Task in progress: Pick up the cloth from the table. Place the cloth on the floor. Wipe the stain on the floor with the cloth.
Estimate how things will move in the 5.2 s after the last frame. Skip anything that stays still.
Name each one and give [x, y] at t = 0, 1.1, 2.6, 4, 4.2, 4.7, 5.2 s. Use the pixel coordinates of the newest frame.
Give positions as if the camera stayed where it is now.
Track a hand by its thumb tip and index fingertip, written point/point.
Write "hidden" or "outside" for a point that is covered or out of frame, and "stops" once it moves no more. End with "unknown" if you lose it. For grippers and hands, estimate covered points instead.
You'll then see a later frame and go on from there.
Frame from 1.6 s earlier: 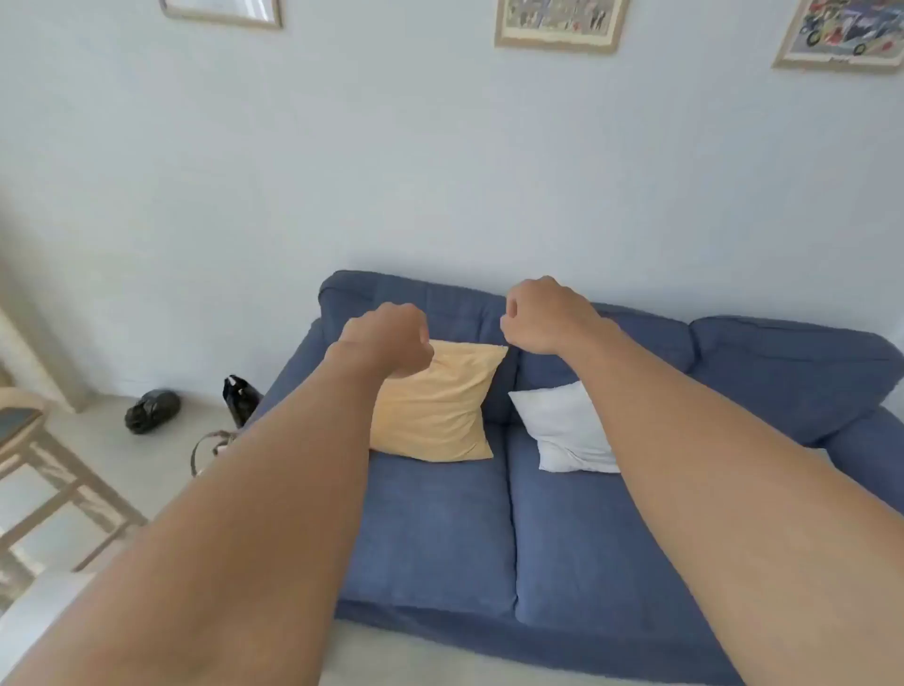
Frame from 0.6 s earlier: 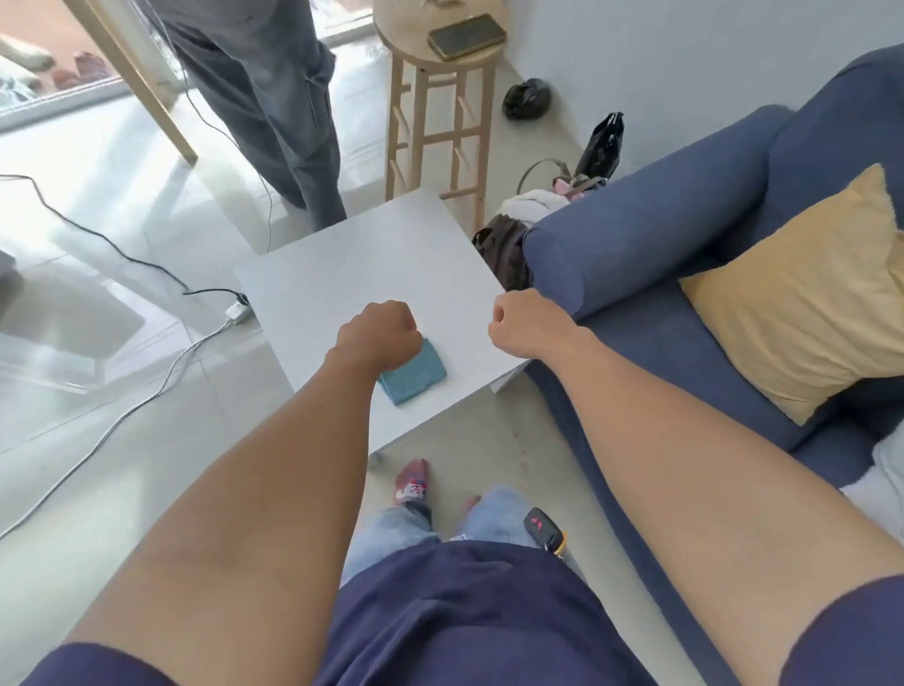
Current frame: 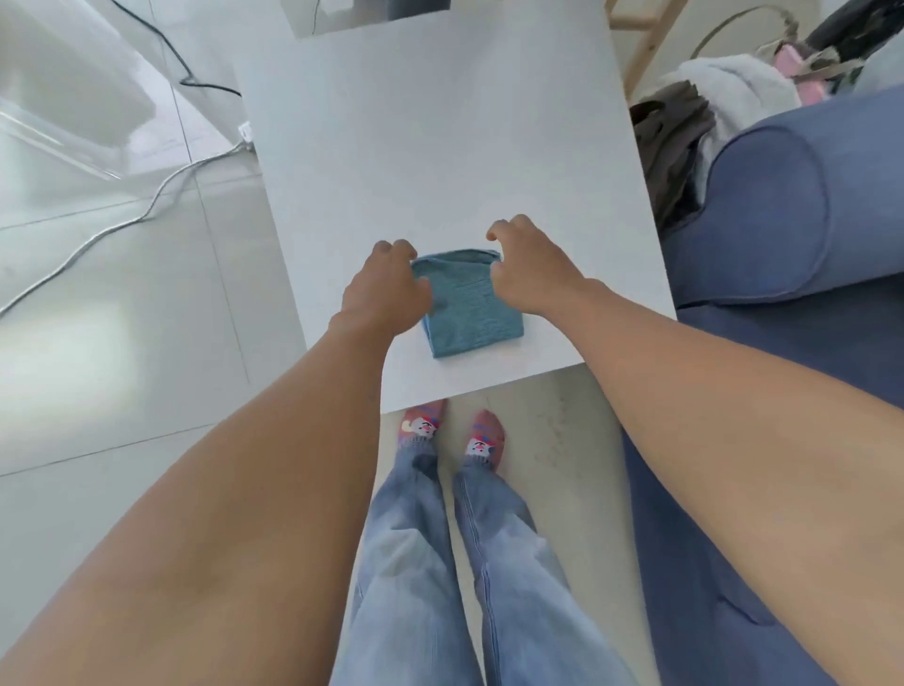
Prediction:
folded blue cloth: [468, 301] [510, 264] hidden [564, 480] [563, 476] [555, 470] [565, 481]
left hand: [420, 275]/[409, 252] [459, 221]/[470, 231] unknown
right hand: [505, 261]/[494, 238] [555, 256]/[545, 263] unknown

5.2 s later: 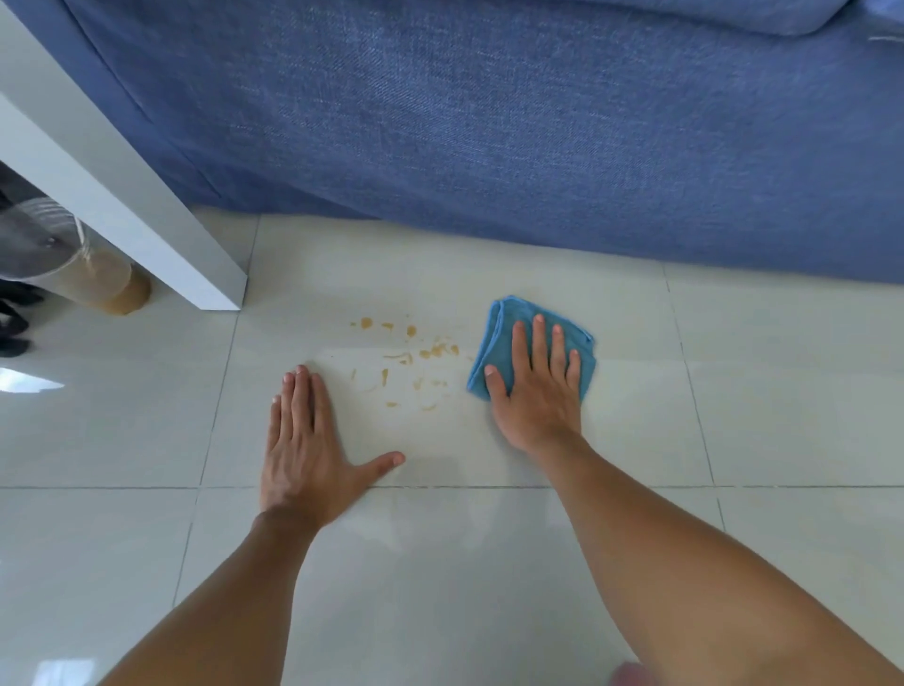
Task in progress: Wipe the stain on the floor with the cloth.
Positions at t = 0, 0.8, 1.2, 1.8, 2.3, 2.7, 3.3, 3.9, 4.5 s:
folded blue cloth: [533, 355] [524, 394] [519, 350] [504, 343] [487, 341] [501, 333] [478, 357] [457, 385] [431, 367]
right hand: [494, 365]/[526, 323] [488, 413]/[514, 357] [479, 362]/[508, 315] [463, 357]/[490, 309] [449, 359]/[474, 307] [461, 347]/[488, 299] [432, 375]/[462, 318] [406, 412]/[443, 348] [377, 392]/[415, 327]

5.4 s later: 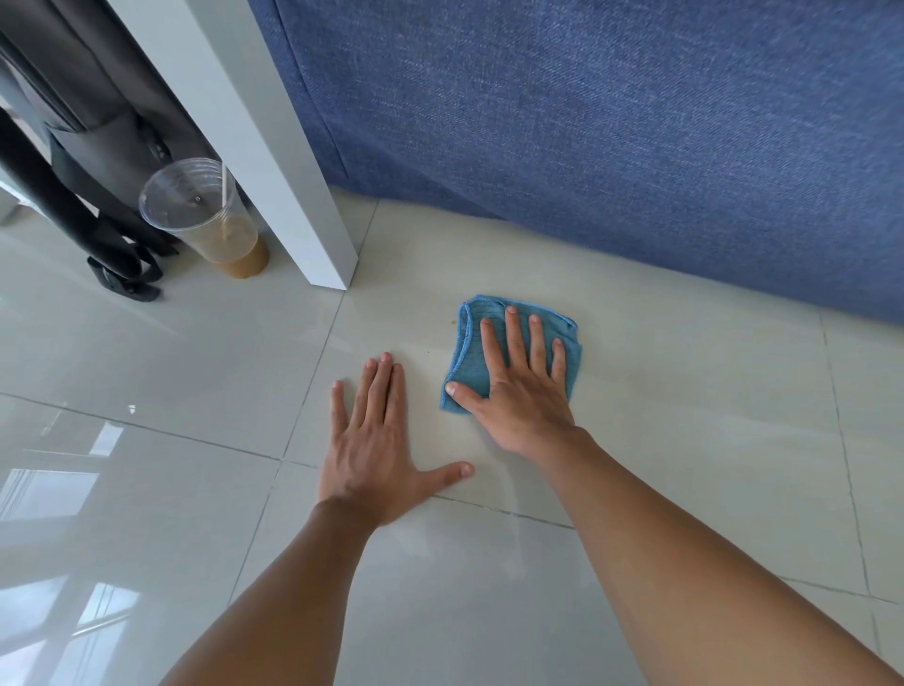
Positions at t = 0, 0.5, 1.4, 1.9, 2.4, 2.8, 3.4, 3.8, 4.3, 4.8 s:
folded blue cloth: [511, 359] [501, 350] [513, 376] [548, 353] [513, 353] [587, 382] [509, 324] [488, 346] [587, 376] [505, 356]
right hand: [451, 381]/[490, 315] [442, 372]/[476, 301] [466, 402]/[461, 338] [490, 370]/[528, 305] [458, 371]/[476, 309] [532, 389]/[561, 334] [451, 331]/[492, 280] [428, 364]/[460, 301] [530, 383]/[569, 327] [444, 372]/[477, 308]

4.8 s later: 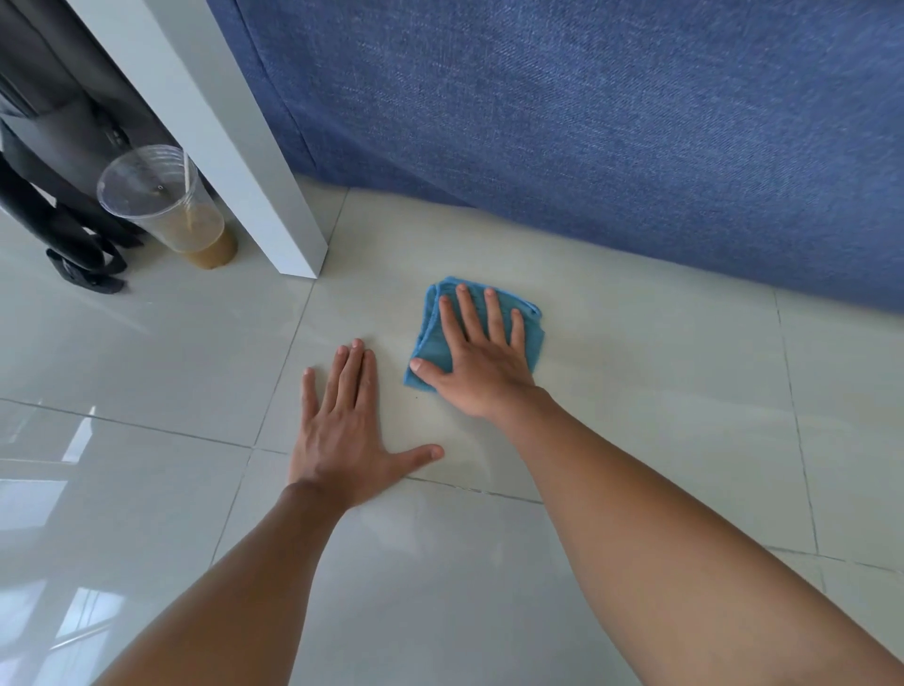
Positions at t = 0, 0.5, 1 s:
folded blue cloth: [476, 339] [503, 371] [510, 379]
left hand: [444, 443]/[361, 347] [444, 446]/[363, 350] [428, 396]/[391, 362]
right hand: [415, 356]/[447, 294] [444, 394]/[470, 319] [540, 360]/[533, 332]

